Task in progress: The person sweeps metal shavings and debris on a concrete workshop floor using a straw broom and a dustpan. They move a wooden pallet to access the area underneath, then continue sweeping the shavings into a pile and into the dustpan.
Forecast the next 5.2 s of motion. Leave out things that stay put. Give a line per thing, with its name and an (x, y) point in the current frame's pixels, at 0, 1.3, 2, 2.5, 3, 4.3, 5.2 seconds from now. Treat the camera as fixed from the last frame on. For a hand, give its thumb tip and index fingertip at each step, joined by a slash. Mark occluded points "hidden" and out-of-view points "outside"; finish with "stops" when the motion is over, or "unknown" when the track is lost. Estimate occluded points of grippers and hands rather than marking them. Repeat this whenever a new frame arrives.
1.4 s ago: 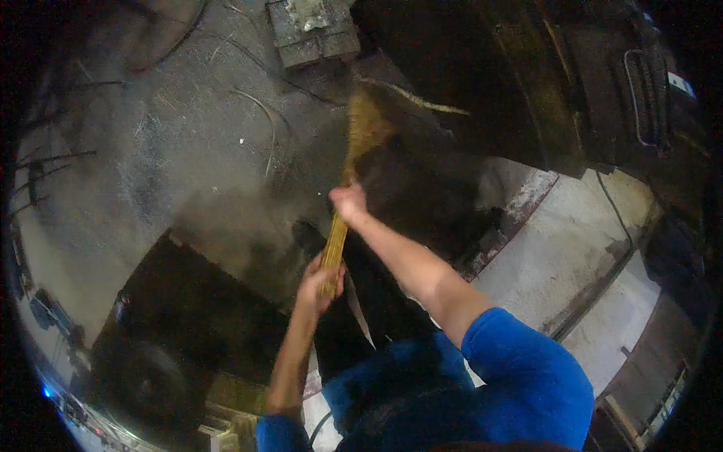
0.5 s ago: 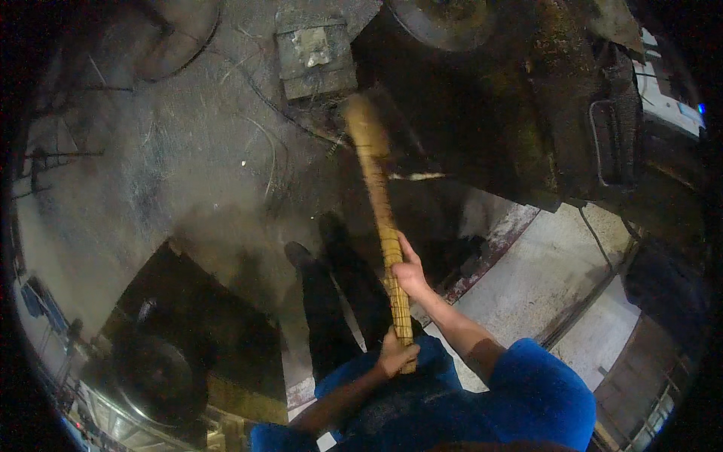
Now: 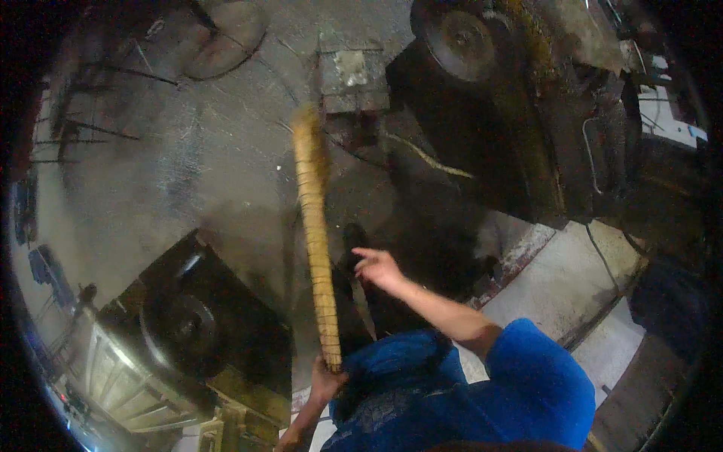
straw broom: (315, 226) (258, 253) (259, 258) (260, 261) (262, 259) (249, 268) (251, 273)
wooden box with red panels: (354, 79) (345, 79) (342, 118) (344, 99) (334, 75) (416, 196) (431, 262)
left hand: (348, 375)/(335, 354) (355, 322)/(357, 321) (339, 323)/(336, 323) (343, 324)/(341, 322) (353, 316)/(351, 315) (290, 333)/(293, 331) (279, 343)/(280, 346)
right hand: (363, 271)/(354, 249) (358, 38)/(354, 37) (375, 105)/(368, 99) (389, 87)/(389, 87) (372, 60)/(376, 65) (448, 209)/(449, 209) (430, 300)/(429, 294)

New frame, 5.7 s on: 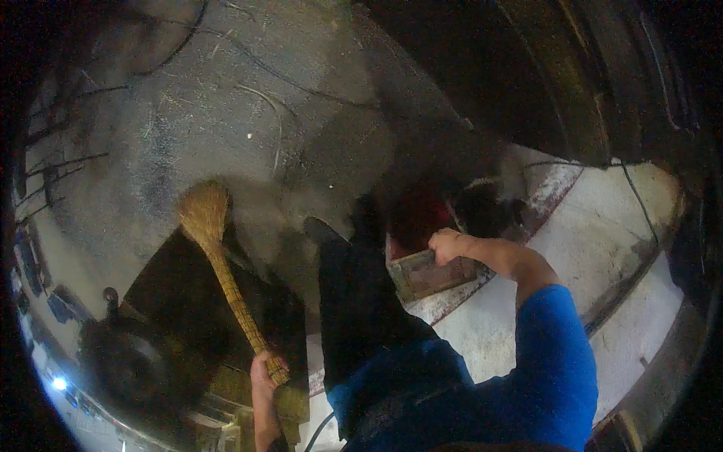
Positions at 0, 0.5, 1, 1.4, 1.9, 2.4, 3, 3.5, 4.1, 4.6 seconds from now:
straw broom: (223, 271) (226, 273) (209, 273) (370, 188) (323, 119) (387, 129) (359, 117) (281, 94) (268, 95) (220, 197)
wooden box with red panels: (427, 243) (441, 227) (446, 245) stops
left hand: (270, 353)/(274, 348) (268, 354)/(270, 349) (278, 382)/(275, 370) (370, 327)/(360, 310) (312, 184)/(311, 176) (411, 239)/(403, 221) (396, 253)/(389, 233) (373, 249)/(350, 224) (363, 267)/(343, 239) (344, 332)/(335, 328)
right hand: (441, 262)/(441, 252) (460, 234)/(460, 229) (429, 243)/(425, 232) (356, 225)/(347, 200) (331, 98)/(328, 104) (396, 139)/(391, 143) (376, 139)/(372, 141) (300, 117)/(301, 119) (292, 158)/(292, 149) (286, 198)/(258, 191)

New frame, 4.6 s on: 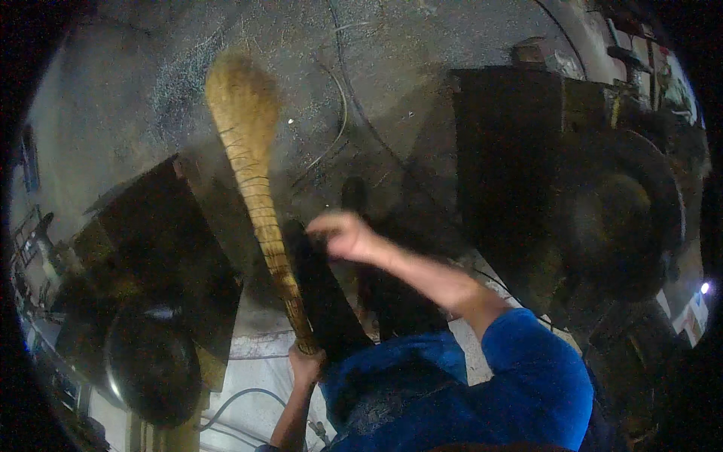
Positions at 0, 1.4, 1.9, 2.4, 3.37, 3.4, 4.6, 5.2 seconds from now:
straw broom: (258, 192) (250, 213) (305, 226) (388, 264) (344, 252) (332, 251) (245, 259) (410, 241)
light grey hose: (345, 113) (337, 142) (461, 265) (473, 300) (473, 307) (471, 308) (491, 294) (508, 279)
black power cable: (367, 124) (333, 98) (471, 195) (485, 220) (485, 217) (482, 213) (493, 194) (502, 182)
left hand: (322, 350)/(314, 344) (302, 330)/(300, 330) (304, 341)/(300, 330) (353, 302)/(347, 296) (325, 275)/(322, 271) (310, 277)/(308, 272) (257, 308)/(250, 298) (403, 258)/(396, 261)
right hand: (333, 247)/(312, 228) (340, 130)/(334, 132) (477, 251)/(454, 236) (488, 283)/(475, 272) (487, 300)/(473, 286) (486, 301)/(472, 286) (503, 278)/(488, 265) (517, 270)/(504, 256)

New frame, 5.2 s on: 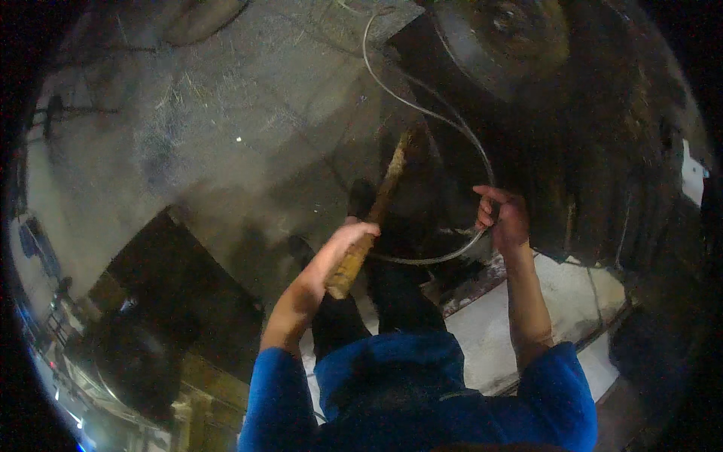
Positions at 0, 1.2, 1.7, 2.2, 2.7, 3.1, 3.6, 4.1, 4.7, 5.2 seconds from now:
straw broom: (378, 209) (337, 145) (180, 194) (314, 101) (239, 92) (173, 160) (309, 64) (276, 58) (212, 161) (308, 108)
light grey hose: (490, 215) (493, 207) (478, 186) (478, 179) (478, 180) (473, 186) (477, 180) (483, 178) (474, 191) (477, 187)
black power cable: (446, 104) (418, 60) (403, 65) (413, 38) (412, 48) (404, 54) (417, 43) (418, 50) (407, 59) (418, 49)
left hand: (375, 229)/(371, 235) (328, 172)/(332, 183) (214, 217)/(217, 214) (313, 153)/(319, 157) (232, 127)/(241, 133) (205, 186)/(212, 188) (310, 102)/(311, 107) (272, 84)/(278, 90) (236, 223)/(242, 221) (304, 161)/(308, 162)
right hand: (500, 200)/(480, 188) (506, 172)/(485, 167) (482, 152)/(461, 152) (516, 148)/(496, 142) (517, 147)/(496, 145) (490, 148)/(464, 145) (522, 145)/(496, 139) (525, 152)/(501, 148) (488, 153)/(463, 150) (519, 147)/(494, 143)

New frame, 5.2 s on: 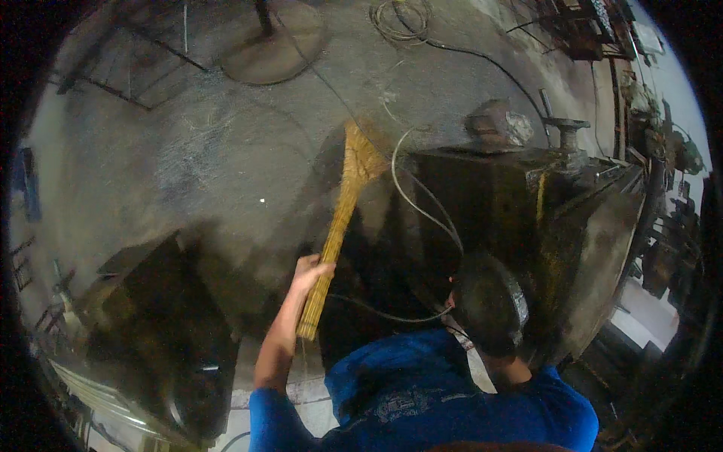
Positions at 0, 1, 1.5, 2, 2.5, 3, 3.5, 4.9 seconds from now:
straw broom: (341, 220) (277, 233) (364, 209) (286, 194) (358, 140) (266, 207) (315, 183) (255, 237)
light grey hose: (447, 310) (449, 306) (446, 307) (442, 312) (439, 319) (444, 308) (451, 283) (403, 120)
black power cable: (435, 201) (438, 198) (432, 197) (432, 202) (444, 189) (429, 213) (435, 186) (362, 122)
left hand: (332, 265)/(332, 263) (288, 271)/(284, 270) (356, 243)/(352, 243) (305, 230)/(302, 231) (356, 162)/(351, 168) (285, 244)/(283, 243) (314, 214)/(310, 214) (278, 288)/(276, 280)
right hand: (481, 290)/(466, 281) (468, 294)/(451, 287) (475, 295)/(462, 283) (478, 289)/(465, 277) (483, 298)/(470, 290) (472, 284)/(457, 275) (459, 265)/(448, 256) (259, 244)/(251, 240)

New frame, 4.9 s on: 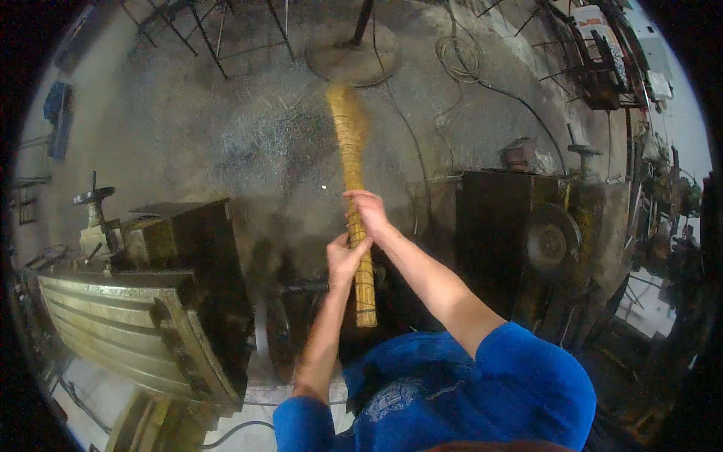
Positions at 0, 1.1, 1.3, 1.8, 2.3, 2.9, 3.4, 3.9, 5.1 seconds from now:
straw broom: (355, 192) (376, 126) (357, 136) (360, 135) (309, 113) (294, 73) (304, 54) (313, 43) (322, 27)
left hand: (370, 240)/(364, 235) (400, 163)/(396, 167) (428, 196)/(414, 193) (447, 219)/(435, 212) (296, 219)/(292, 207) (134, 160)/(131, 163) (149, 131)/(152, 122) (149, 116)/(145, 116) (103, 117)/(98, 121)
right hand: (354, 201)/(346, 196) (372, 126)/(372, 127) (369, 147)/(367, 145) (384, 141)/(382, 144) (381, 139)/(381, 137) (455, 76)/(439, 70) (486, 50)/(475, 42) (501, 40)/(495, 34) (457, 23)/(451, 23)

